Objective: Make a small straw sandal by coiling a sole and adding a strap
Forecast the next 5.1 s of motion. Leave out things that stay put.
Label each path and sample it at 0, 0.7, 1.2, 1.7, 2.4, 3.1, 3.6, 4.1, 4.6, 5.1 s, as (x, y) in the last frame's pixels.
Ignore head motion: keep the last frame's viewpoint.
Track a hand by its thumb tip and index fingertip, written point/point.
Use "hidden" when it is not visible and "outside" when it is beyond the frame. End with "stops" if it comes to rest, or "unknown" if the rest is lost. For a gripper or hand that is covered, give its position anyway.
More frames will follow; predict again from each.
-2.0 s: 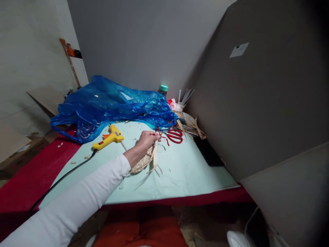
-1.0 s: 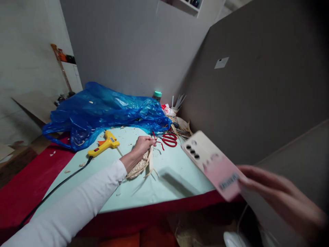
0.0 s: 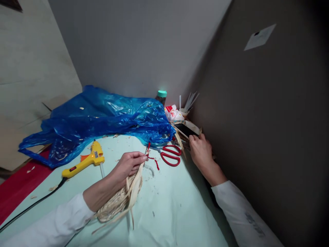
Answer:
straw braid tied with red string: (142, 165) (144, 166) (146, 165) (145, 167) (143, 168) (147, 168) (147, 167) (149, 167) (146, 172) (143, 174)
left hand: (150, 157)/(146, 160) (147, 160)/(147, 160) (149, 162)/(147, 159) (148, 164)/(146, 167) (147, 163)/(146, 165) (148, 169)/(148, 171) (150, 183)/(150, 195) (151, 163)/(150, 170) (148, 170)/(145, 179) (147, 167)/(148, 174)
right hand: (191, 144)/(190, 142) (143, 166)/(145, 163) (147, 163)/(150, 164) (148, 165)/(150, 175) (145, 171)/(147, 182) (146, 164)/(149, 177) (147, 165)/(143, 172) (147, 167)/(143, 177) (150, 177)/(152, 186) (146, 189)/(141, 193)

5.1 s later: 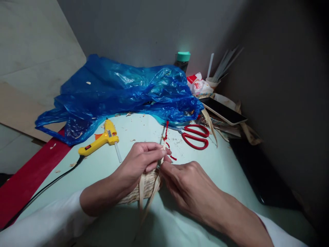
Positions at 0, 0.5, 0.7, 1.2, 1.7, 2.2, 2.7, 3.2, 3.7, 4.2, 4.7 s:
straw braid tied with red string: (162, 158) (162, 154) (163, 154) (166, 156) (169, 156) (165, 158) (164, 157) (162, 159) (164, 161) (163, 158) (167, 164)
left hand: (167, 151)/(169, 158) (166, 151)/(167, 157) (167, 151)/(168, 148) (164, 153)/(163, 157) (167, 163)/(169, 171) (166, 152)/(163, 152) (170, 159)/(163, 152) (164, 162)/(158, 158) (164, 161)/(154, 165) (169, 159)/(162, 166) (167, 164)/(162, 178)
right hand: (168, 176)/(161, 179) (165, 154)/(164, 157) (164, 152)/(162, 156) (167, 152)/(173, 173) (167, 153)/(166, 167) (163, 157)/(164, 173) (163, 159)/(166, 173) (165, 164)/(171, 171) (164, 172)/(164, 181) (166, 157)/(171, 168) (165, 160)/(176, 174)

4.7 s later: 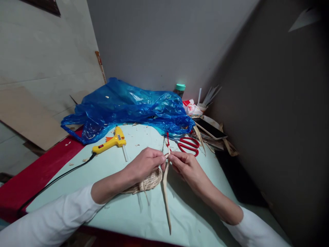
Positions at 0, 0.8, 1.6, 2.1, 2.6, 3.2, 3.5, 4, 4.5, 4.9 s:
oval coiled straw sole: (144, 182) (144, 182) (144, 182) (144, 182) (170, 162) (190, 147) (195, 148) stops
straw braid tied with red string: (168, 160) (169, 153) (163, 162) (161, 155) (158, 155) (163, 159) (162, 163) stops
left hand: (168, 160)/(163, 170) (166, 147)/(163, 149) (167, 158)/(163, 165) (164, 154)/(165, 157) (161, 152)/(164, 154) (167, 160)/(169, 162) (166, 164)/(166, 165) (159, 163)/(157, 168) (163, 160)/(158, 169) (166, 161)/(163, 167)
right hand: (166, 155)/(174, 168) (167, 154)/(167, 159) (169, 163)/(174, 172) (176, 151)/(172, 164) unknown

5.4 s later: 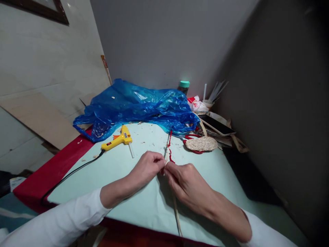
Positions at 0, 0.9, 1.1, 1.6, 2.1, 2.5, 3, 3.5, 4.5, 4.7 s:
left hand: (166, 164)/(161, 172) (168, 165)/(168, 176) (166, 166)/(166, 178) (171, 177)/(169, 187) (168, 155)/(167, 165) (170, 161)/(165, 164) (166, 166)/(163, 173) (169, 165)/(169, 173) (159, 166)/(158, 178) (164, 176)/(167, 181)
right hand: (167, 173)/(167, 181) (165, 159)/(168, 173) (165, 160)/(169, 175) (165, 160)/(163, 169) (165, 159)/(166, 170) (165, 160)/(169, 171) (167, 172)/(175, 188) (167, 168)/(174, 180) (163, 166)/(166, 180) (163, 167)/(164, 178)

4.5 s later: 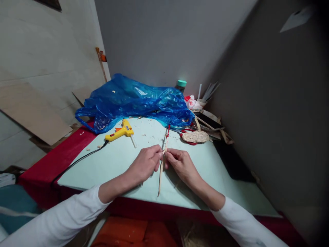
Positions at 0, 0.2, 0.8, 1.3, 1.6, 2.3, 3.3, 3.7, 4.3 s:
left hand: (161, 153)/(161, 162) (165, 161)/(168, 166) (169, 152)/(168, 156) (166, 157)/(163, 159) (164, 159)/(162, 161) (167, 157)/(166, 158) (169, 168)/(166, 178) (172, 154)/(167, 158) (164, 160)/(161, 167)
right hand: (164, 153)/(167, 165) (165, 153)/(165, 163) (166, 153)/(166, 162) (167, 157)/(170, 168) (167, 160)/(169, 170) (167, 153)/(165, 156) (164, 157)/(164, 164) (165, 156)/(165, 163) (167, 164)/(170, 172)

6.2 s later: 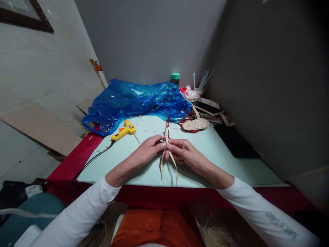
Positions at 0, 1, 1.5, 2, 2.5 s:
left hand: (169, 144)/(167, 147) (167, 151)/(163, 158) (166, 152)/(166, 159) (165, 151)/(163, 161) (161, 157)/(161, 166)
right hand: (166, 144)/(166, 156) (166, 163)/(167, 169) (165, 148)/(166, 153) (164, 148)/(164, 156) (163, 150)/(164, 162)

